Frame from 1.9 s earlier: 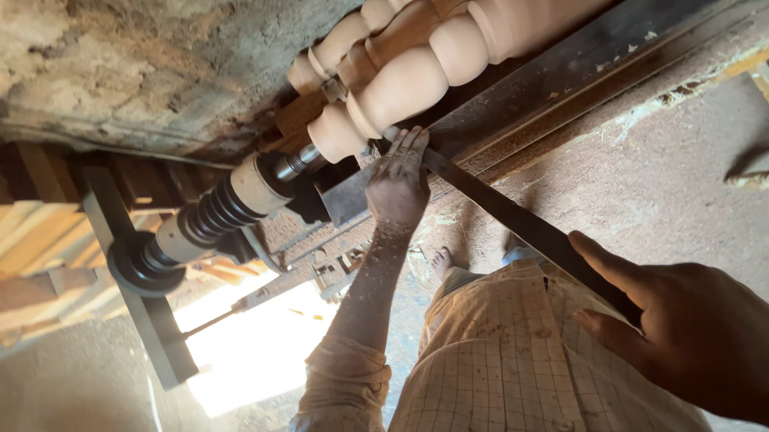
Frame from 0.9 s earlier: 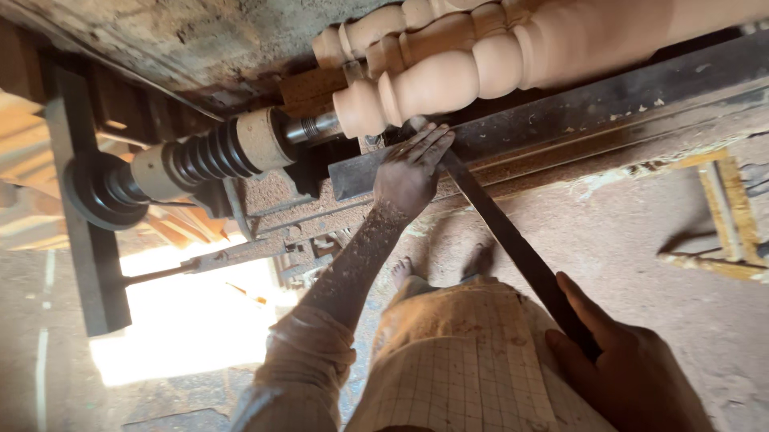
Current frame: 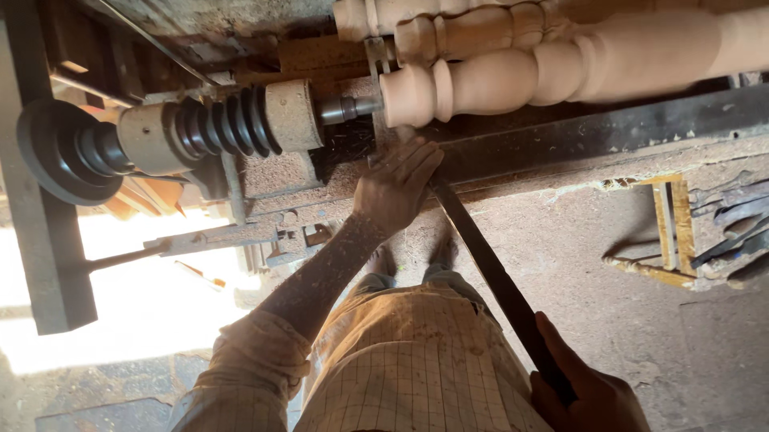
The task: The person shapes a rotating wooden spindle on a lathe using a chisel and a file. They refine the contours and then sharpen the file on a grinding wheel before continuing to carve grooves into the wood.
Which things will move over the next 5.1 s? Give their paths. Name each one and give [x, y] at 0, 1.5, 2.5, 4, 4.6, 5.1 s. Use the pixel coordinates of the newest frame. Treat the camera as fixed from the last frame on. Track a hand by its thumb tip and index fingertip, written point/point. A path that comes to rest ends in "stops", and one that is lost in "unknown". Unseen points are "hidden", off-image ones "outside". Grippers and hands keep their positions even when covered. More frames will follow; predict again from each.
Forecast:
long dark round-tipped chisel: [493, 270] [516, 258] [432, 309] [623, 266] outside outside
left hand: [434, 169]/[437, 154] [427, 170]/[426, 154] [430, 169]/[445, 155] [451, 197]/[440, 150] [426, 73]/[429, 30] [425, 71]/[418, 42]
right hand: [533, 380]/[547, 316] [550, 373]/[559, 312] [484, 412]/[507, 345] [585, 314]/[567, 258] [661, 370]/[659, 319] [656, 422]/[663, 385]

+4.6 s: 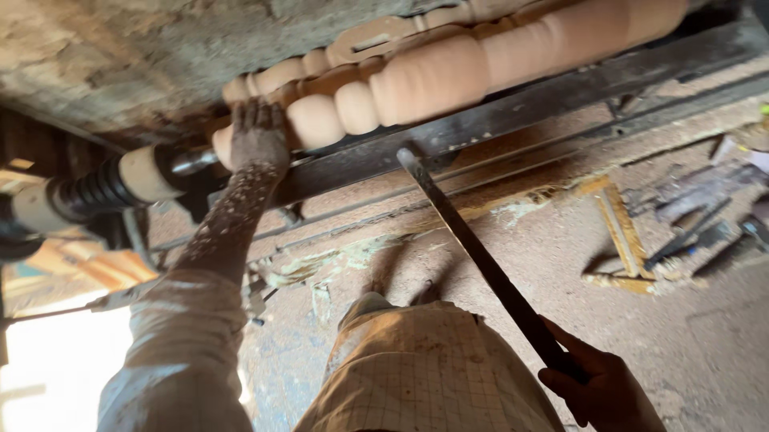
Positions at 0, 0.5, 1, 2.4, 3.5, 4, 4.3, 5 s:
long dark round-tipped chisel: [493, 274] [527, 322] [604, 360] hidden hidden [690, 206] stops
pointed flat steel file: [682, 236] [682, 236] [682, 236] hidden [611, 261] [568, 252] [564, 247] [555, 249]
left hand: [278, 127]/[277, 94] [287, 126]/[284, 104] [313, 158]/[308, 136] [457, 330]/[426, 318] [564, 233]/[557, 209] [519, 201]/[529, 180] [519, 197]/[529, 175] [506, 218]/[536, 210]
right hand: [539, 374]/[541, 321] outside/[569, 395] outside/[609, 414] [676, 227]/[706, 218] [663, 332]/[662, 351] [617, 311]/[603, 317] [609, 299]/[604, 311] [600, 273]/[599, 283]

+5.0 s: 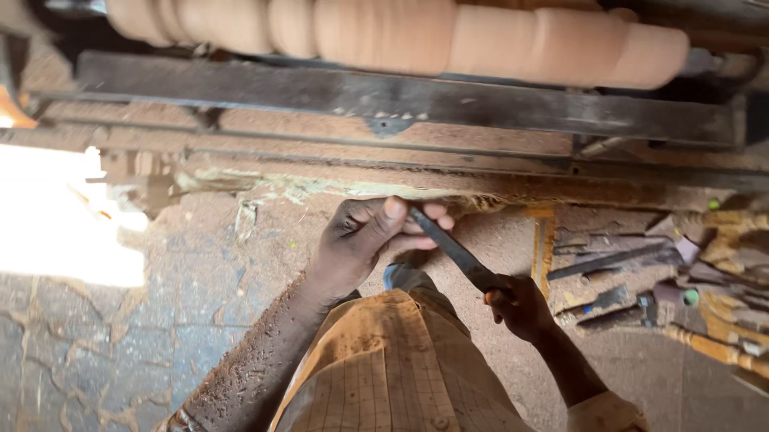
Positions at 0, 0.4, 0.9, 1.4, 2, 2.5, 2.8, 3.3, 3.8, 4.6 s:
pointed flat steel file: [460, 254] [331, 299] [161, 299] outside outside outside outside outside outside outside
left hand: [397, 211]/[432, 214] [234, 259]/[276, 271] [86, 296]/[115, 267] outside outside outside outside outside outside outside
right hand: [488, 291]/[486, 298] [410, 306]/[426, 317] [283, 303]/[305, 318] [78, 219]/[92, 228] outside outside outside outside outside outside

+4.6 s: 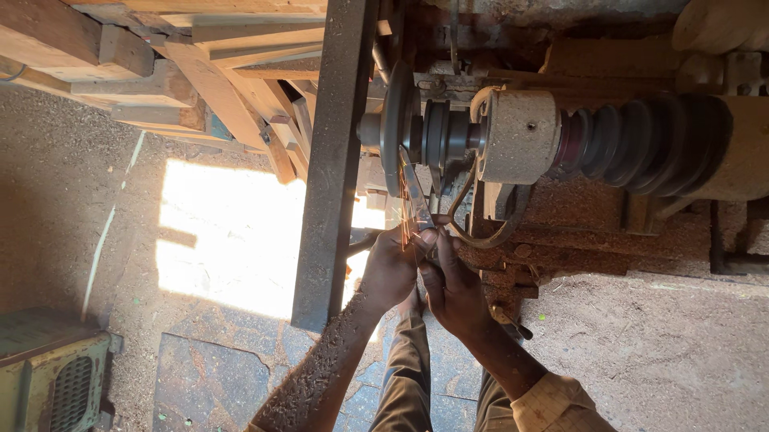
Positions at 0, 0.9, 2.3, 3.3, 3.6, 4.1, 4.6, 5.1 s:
pointed flat steel file: [423, 218] [433, 244] [427, 217] [434, 234] [435, 236] [428, 221] [430, 217] [430, 223]
left hand: [432, 234]/[446, 225] [445, 247]/[444, 241] [430, 238]/[432, 233] [446, 233]/[443, 234] [449, 230]/[441, 246] [426, 241]/[424, 239] [425, 234]/[417, 228] [439, 232]/[421, 238]
right hand: [427, 266]/[440, 230] [452, 255]/[445, 289] [429, 251]/[443, 213] [454, 244]/[422, 254] [455, 248]/[430, 254] [420, 258]/[418, 233] [432, 250]/[446, 214] [445, 250]/[423, 238]

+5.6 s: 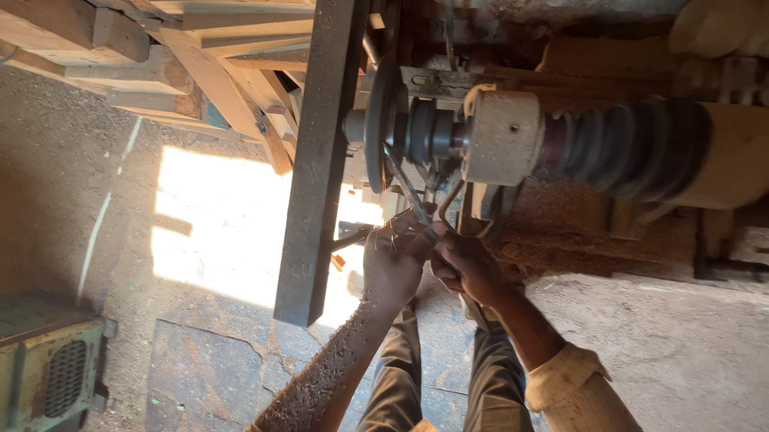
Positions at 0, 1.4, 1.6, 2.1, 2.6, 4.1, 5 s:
pointed flat steel file: [429, 228] [378, 317] [387, 307] [379, 333] [377, 309] [512, 389] outside
left hand: [441, 225]/[436, 218] [393, 219]/[417, 209] [398, 223]/[420, 213] [391, 252]/[408, 239] [401, 224]/[414, 214] [470, 336]/[480, 324] outside
right hand: [445, 238]/[426, 253] [386, 255]/[397, 217] [392, 258]/[403, 222] [379, 289]/[371, 287] [377, 252]/[380, 219] [545, 405]/[500, 379] outside

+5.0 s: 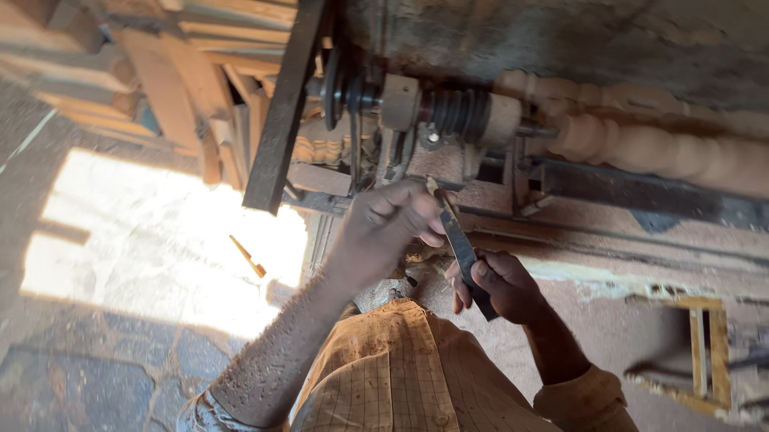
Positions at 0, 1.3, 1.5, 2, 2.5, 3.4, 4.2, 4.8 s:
pointed flat steel file: [461, 250] outside outside [756, 376] outside outside stops
left hand: [426, 203]/[449, 213] [732, 414]/outside outside outside [743, 282]/[728, 285] [760, 250]/outside [728, 244]/[754, 238] [733, 249]/[764, 240]
right hand: [479, 266]/[452, 277] outside outside outside outside outside outside outside

